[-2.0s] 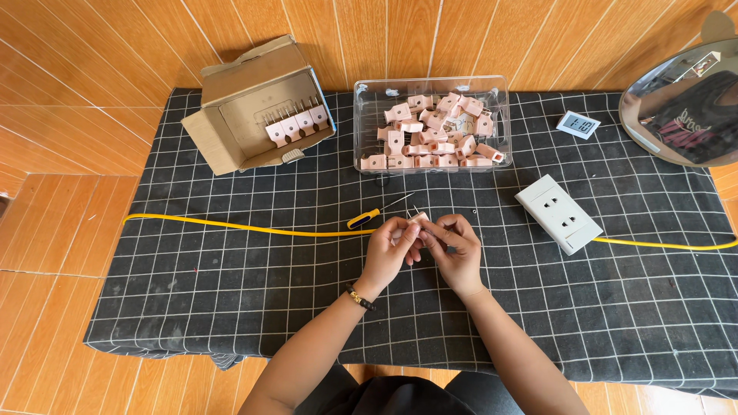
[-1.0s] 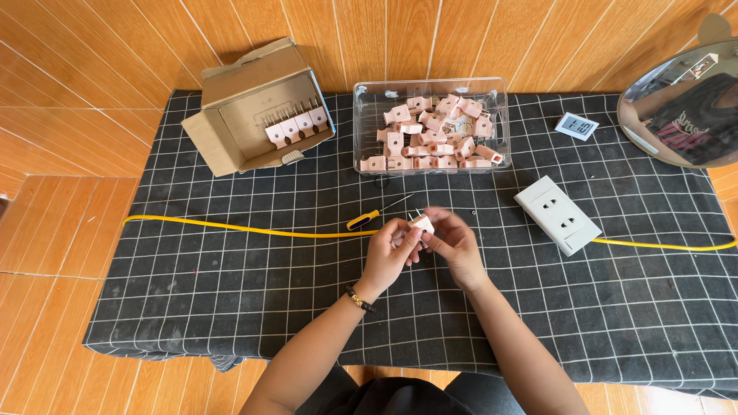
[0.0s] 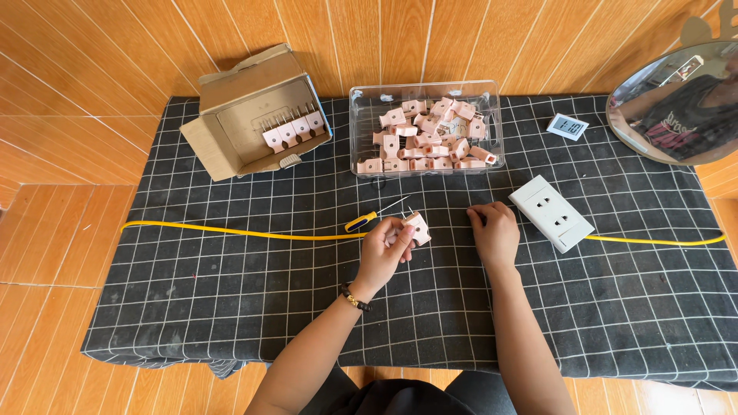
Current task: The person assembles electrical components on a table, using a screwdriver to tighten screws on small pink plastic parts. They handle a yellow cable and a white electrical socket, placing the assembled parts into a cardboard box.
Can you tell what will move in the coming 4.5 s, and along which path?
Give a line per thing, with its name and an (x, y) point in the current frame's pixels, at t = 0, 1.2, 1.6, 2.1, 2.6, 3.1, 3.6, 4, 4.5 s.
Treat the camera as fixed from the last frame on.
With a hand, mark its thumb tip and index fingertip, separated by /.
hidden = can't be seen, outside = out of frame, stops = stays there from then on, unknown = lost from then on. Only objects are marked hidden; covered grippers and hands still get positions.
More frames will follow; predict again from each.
right hand: (470, 212)/(473, 211) (428, 235)/(417, 228) (418, 240)/(413, 230) (420, 237)/(413, 229) (421, 240)/(417, 236) (424, 233)/(414, 224) (421, 234)/(413, 228) stops

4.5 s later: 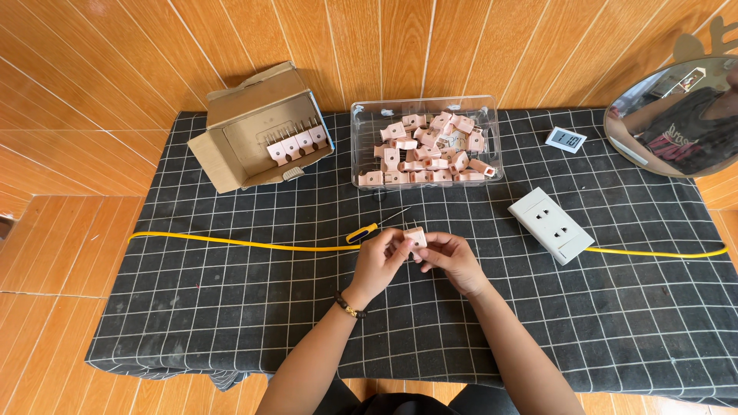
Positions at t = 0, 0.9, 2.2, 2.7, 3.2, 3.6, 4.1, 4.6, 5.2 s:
pink two-pin plug: (415, 241) (453, 216) stops
yellow and black screwdriver: (370, 228) (376, 216) (395, 243) (398, 245) (395, 237) stops
left hand: (411, 239)/(409, 242) (376, 219)/(375, 213) (401, 243)/(402, 236) (404, 247)/(404, 240) (399, 238)/(400, 232) (400, 236)/(404, 231) (396, 234)/(397, 227) (396, 235)/(398, 225) (404, 238)/(405, 225)
right hand: (419, 249)/(413, 240) (452, 222)/(450, 220) (453, 222)/(455, 219) (449, 225)/(453, 220) (445, 231)/(458, 222) stops

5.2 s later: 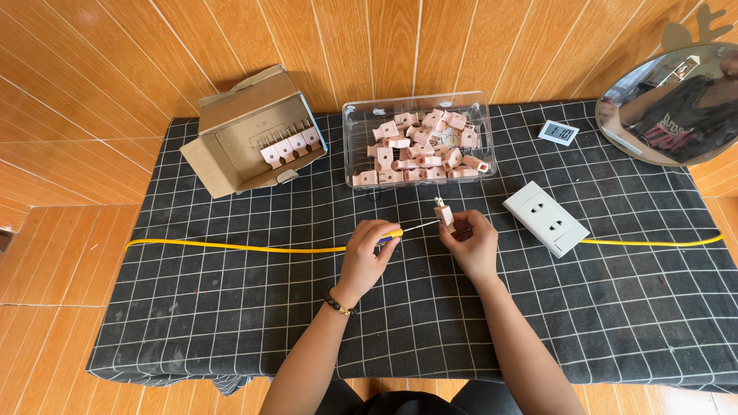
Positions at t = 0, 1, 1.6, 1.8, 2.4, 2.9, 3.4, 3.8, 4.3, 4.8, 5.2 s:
pink two-pin plug: (444, 216) (445, 217) (444, 219) (443, 218) (446, 219) (443, 219) (450, 215) (448, 216) (468, 206) (448, 218) (412, 253)
yellow and black screwdriver: (393, 234) (393, 237) (393, 236) (393, 239) (395, 238) (393, 238) (400, 238) (397, 239) (413, 245) (423, 263) (420, 269)
left hand: (398, 237)/(398, 224) (396, 234)/(396, 222) (397, 238)/(401, 226) (392, 235)/(392, 222) (397, 238)/(402, 227) (393, 235)/(394, 223) (403, 239)/(405, 231) (400, 241)/(404, 232) (413, 250)/(423, 238) (428, 263)/(429, 250) (410, 254)/(409, 239)
right hand: (441, 227)/(453, 218) (441, 227)/(453, 220) (442, 228)/(454, 221) (441, 229)/(453, 221) (443, 230)/(454, 221) (440, 231)/(451, 222) (446, 226)/(457, 218) (442, 228)/(453, 218) (467, 217)/(474, 211) (448, 227)/(453, 217) (416, 261)/(417, 238)

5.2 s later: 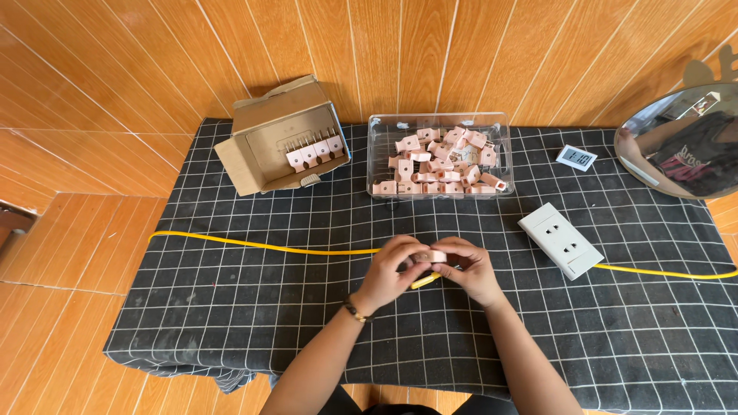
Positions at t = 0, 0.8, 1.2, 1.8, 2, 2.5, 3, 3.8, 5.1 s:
pink two-pin plug: (431, 256) (322, 187) (277, 159) stops
yellow and black screwdriver: (431, 278) (431, 278) (431, 278) (431, 278) (431, 278) (431, 278) (431, 278) (421, 248) (420, 245)
pink two-pin plug: (385, 188) (385, 188) (385, 188) (385, 188) (385, 188) hidden hidden (481, 228) (479, 232)
left hand: (425, 260)/(425, 245) (278, 167)/(271, 160) (310, 194)/(307, 170) (298, 167)/(303, 161) (304, 174)/(309, 163) (389, 187)/(396, 181) (404, 193)/(407, 183) (418, 254)/(427, 244) (423, 250)/(424, 240)
right hand: (430, 268)/(432, 246) (432, 256)/(433, 251) (444, 245)/(442, 241) (443, 245)/(442, 241) (443, 244)/(441, 240) (444, 241)/(443, 239) (444, 244)/(442, 234) (496, 224)/(478, 212) (480, 233)/(473, 215)

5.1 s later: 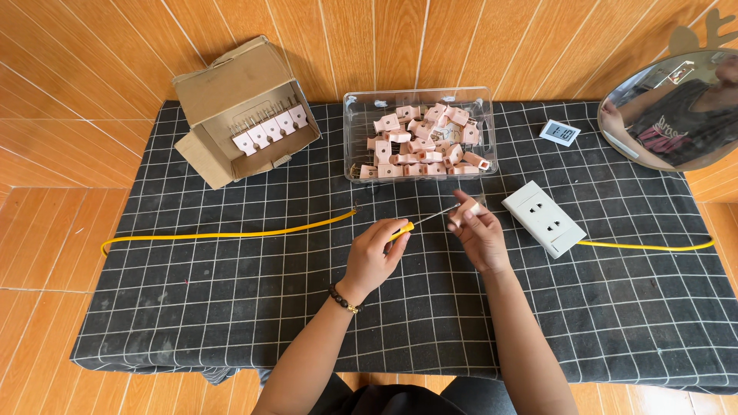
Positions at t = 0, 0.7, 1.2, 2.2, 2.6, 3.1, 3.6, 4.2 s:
pink two-pin plug: (465, 212) (462, 209) (459, 210) (454, 210) stops
left hand: (407, 234)/(408, 223) (405, 232)/(413, 225) (400, 231)/(413, 228) (402, 231)/(406, 218) (394, 224)/(400, 227) (402, 228)/(404, 222) stops

